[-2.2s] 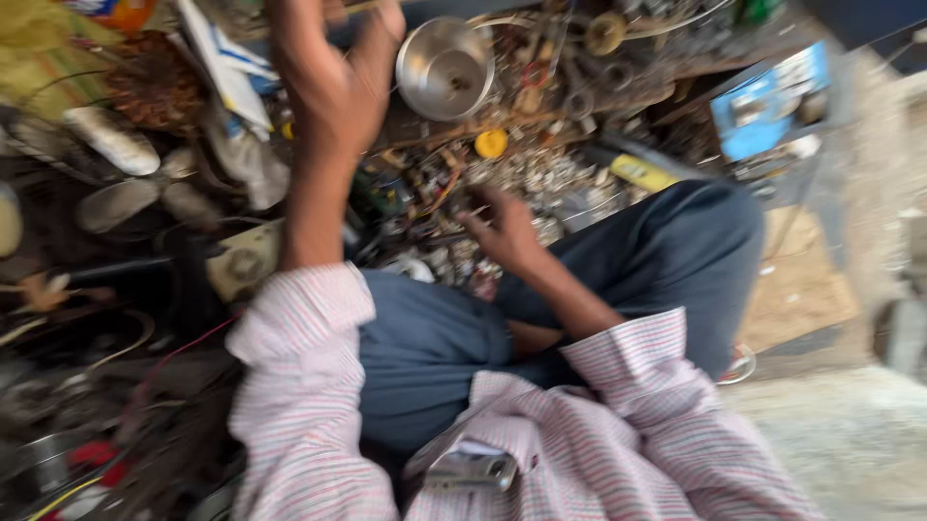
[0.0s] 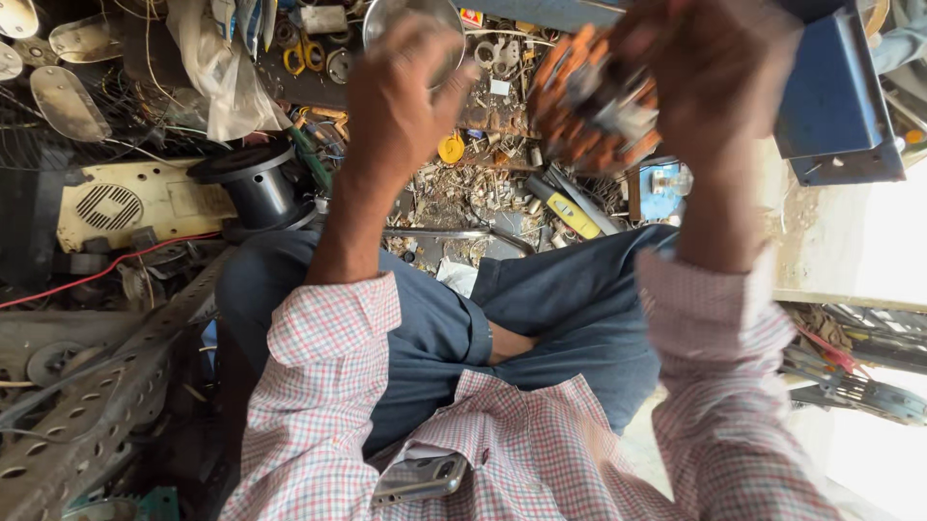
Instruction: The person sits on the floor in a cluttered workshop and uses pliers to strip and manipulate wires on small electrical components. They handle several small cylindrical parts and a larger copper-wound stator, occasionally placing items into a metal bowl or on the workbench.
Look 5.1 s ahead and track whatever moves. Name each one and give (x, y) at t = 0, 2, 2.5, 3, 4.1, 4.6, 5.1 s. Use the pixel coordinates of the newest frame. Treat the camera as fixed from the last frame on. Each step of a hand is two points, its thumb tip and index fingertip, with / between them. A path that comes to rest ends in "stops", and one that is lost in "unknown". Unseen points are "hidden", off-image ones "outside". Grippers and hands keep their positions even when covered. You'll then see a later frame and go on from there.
copper-wound stator with white lead sleeves: (597, 98) (472, 153) (470, 150) (474, 148) (490, 100) (487, 105) (499, 90)
left hand: (476, 74)/(456, 45) (449, 154)/(441, 137) (451, 154)/(443, 132) (441, 141)/(443, 128) (458, 146)/(442, 88) (457, 150)/(440, 91) (463, 139)/(453, 91)

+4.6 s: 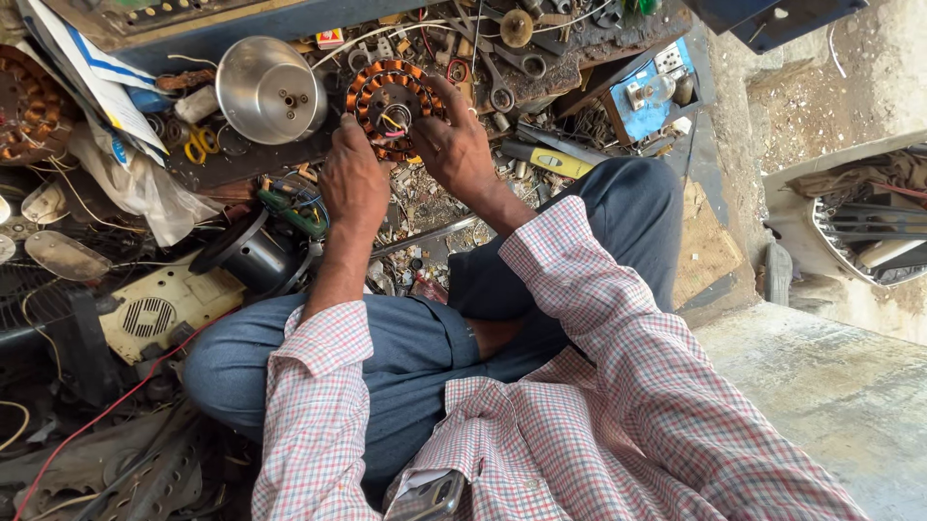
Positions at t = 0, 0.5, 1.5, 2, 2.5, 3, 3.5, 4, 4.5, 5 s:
copper-wound stator with white lead sleeves: (394, 110) (397, 92) stops
blue-handled screwdriver: hidden (485, 23) (485, 23) (485, 23) (485, 23) (485, 23) (485, 23) (488, 30) (501, 60) outside
left hand: (391, 162)/(345, 116) (388, 151)/(353, 112) (399, 206)/(382, 181) (461, 239)/(449, 224) (457, 252)/(450, 232) (444, 236)/(444, 220) (450, 229)/(455, 210) (450, 228)/(453, 218) (450, 218)/(455, 211) (461, 195)/(459, 199)
right hand: (413, 134)/(418, 123) (414, 122)/(421, 113) (515, 109)/(522, 98) unknown

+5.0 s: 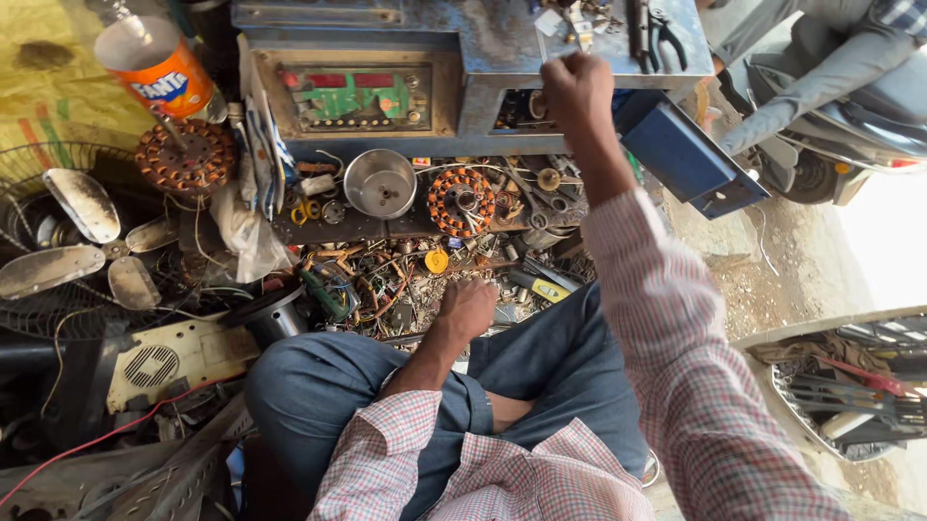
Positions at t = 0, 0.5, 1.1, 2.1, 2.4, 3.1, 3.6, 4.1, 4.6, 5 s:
blue-handled screwdriver: (542, 41) (536, 18) stops
left hand: (485, 296)/(481, 301) (486, 300)/(485, 297) (464, 296)/(469, 290) (466, 290)/(464, 287) (467, 290)/(464, 287) (466, 292)/(464, 287) (475, 252)/(464, 241) (469, 239)/(497, 281) (477, 246)/(492, 282) (512, 288)/(509, 249)
right hand: (549, 64)/(545, 83) (498, 278)/(504, 268) (459, 323)/(459, 314) (465, 323)/(460, 311) (464, 324)/(458, 310) (461, 322)/(457, 311) (477, 271)/(475, 245) (496, 295)/(465, 259) (497, 303)/(454, 267) (530, 248)/(479, 245)

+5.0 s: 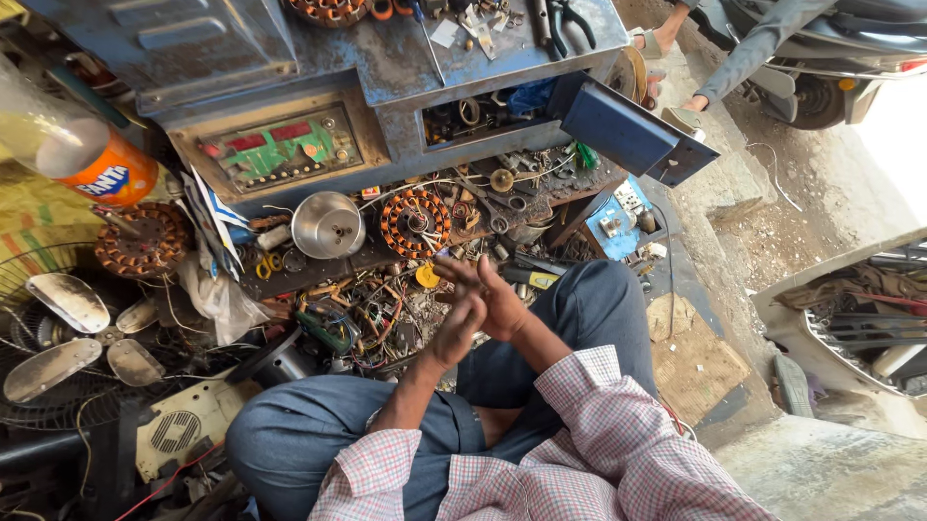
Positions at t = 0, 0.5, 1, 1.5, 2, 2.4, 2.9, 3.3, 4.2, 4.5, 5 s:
small tan piece of sandpaper: hidden hidden hidden hidden hidden hidden hidden hidden hidden (469, 287) (484, 272)
left hand: (470, 303)/(472, 259) (498, 363)/(486, 289) (514, 338)/(479, 273) (515, 343)/(488, 273) (520, 346)/(480, 282) (526, 349)/(497, 272) (500, 347)/(462, 269) (466, 348)/(445, 298) (465, 317)/(445, 299) (456, 290)/(457, 278) (433, 266)/(430, 254)
right hand: (487, 256)/(442, 261) (462, 279)/(455, 314) (464, 262)/(441, 284) (467, 263)/(441, 285) (468, 268)/(444, 289) (474, 266)/(450, 287) (478, 259)/(478, 246) (469, 243)/(460, 226) (487, 227)/(488, 221) (483, 289)/(483, 289) (479, 279)/(479, 260)

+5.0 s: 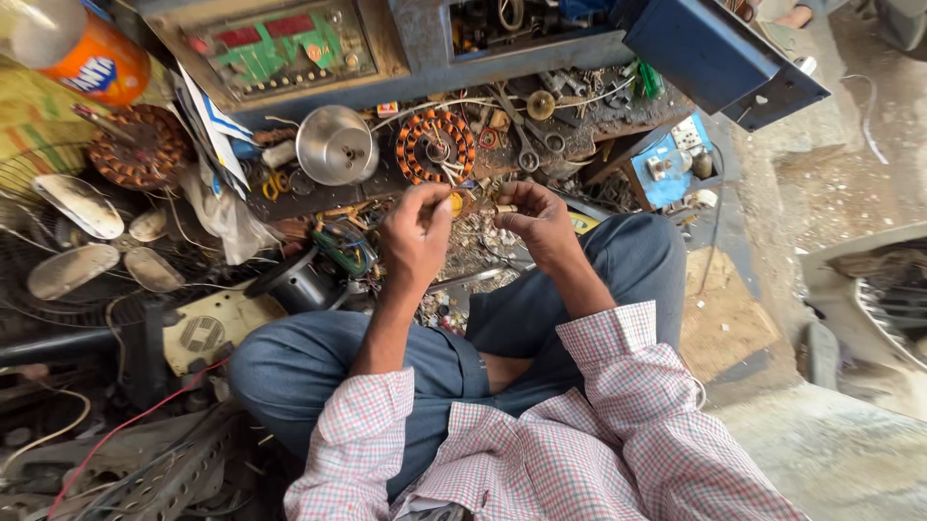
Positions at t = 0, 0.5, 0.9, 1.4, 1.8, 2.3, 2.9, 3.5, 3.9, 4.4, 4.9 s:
small tan piece of sandpaper: (505, 210) (503, 187) (453, 238) (463, 228) (468, 222) (469, 223) (467, 216) (473, 218) (463, 224) (473, 224) (468, 213)
left hand: (447, 200)/(445, 187) outside (455, 259)/(457, 232) (464, 243)/(456, 224) (463, 230)/(460, 219) (456, 219)/(456, 216) (468, 230)/(465, 202) (464, 229)/(460, 210) (453, 228)/(450, 233) (458, 233)/(451, 231) (464, 227)/(464, 209)
right hand: (500, 217)/(501, 195) (506, 188)/(502, 173) (457, 246)/(450, 236) (472, 227)/(454, 215) (481, 224)/(464, 220) (469, 228)/(466, 225) (475, 219)/(469, 199) (472, 221)/(465, 201) (468, 236)/(461, 210) (469, 229)/(465, 212) (468, 225)/(462, 201)

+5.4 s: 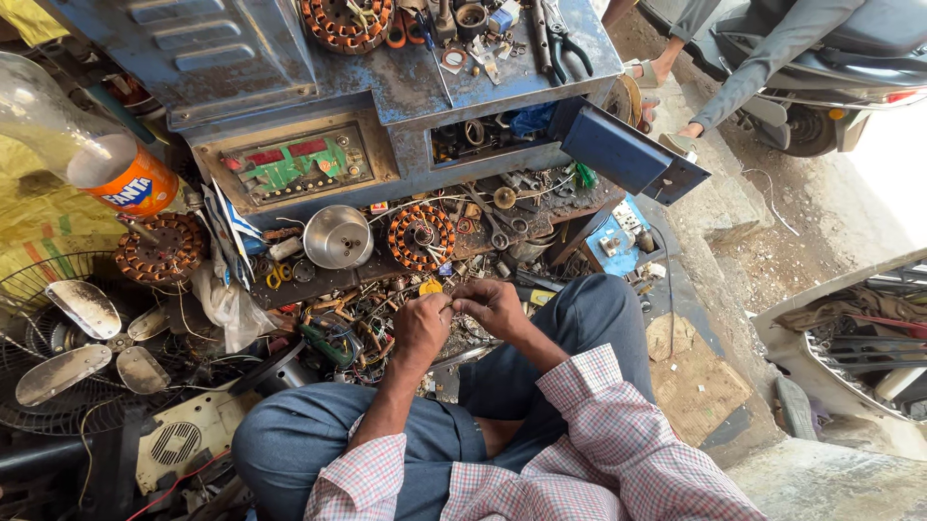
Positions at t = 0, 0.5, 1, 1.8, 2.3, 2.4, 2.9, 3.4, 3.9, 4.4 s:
small tan piece of sandpaper: (449, 301) (444, 299) (452, 297) (453, 295) (450, 292) (448, 294) (450, 298) (451, 293) (454, 297) (468, 298)
left hand: (452, 304)/(447, 304) (451, 305)/(447, 295) (451, 302)/(446, 291) (445, 295)/(445, 292) (438, 292)/(436, 284) (435, 287)/(430, 279) (452, 302)/(448, 284) (448, 298)/(444, 290) (443, 302)/(441, 293) (451, 303)/(447, 293)

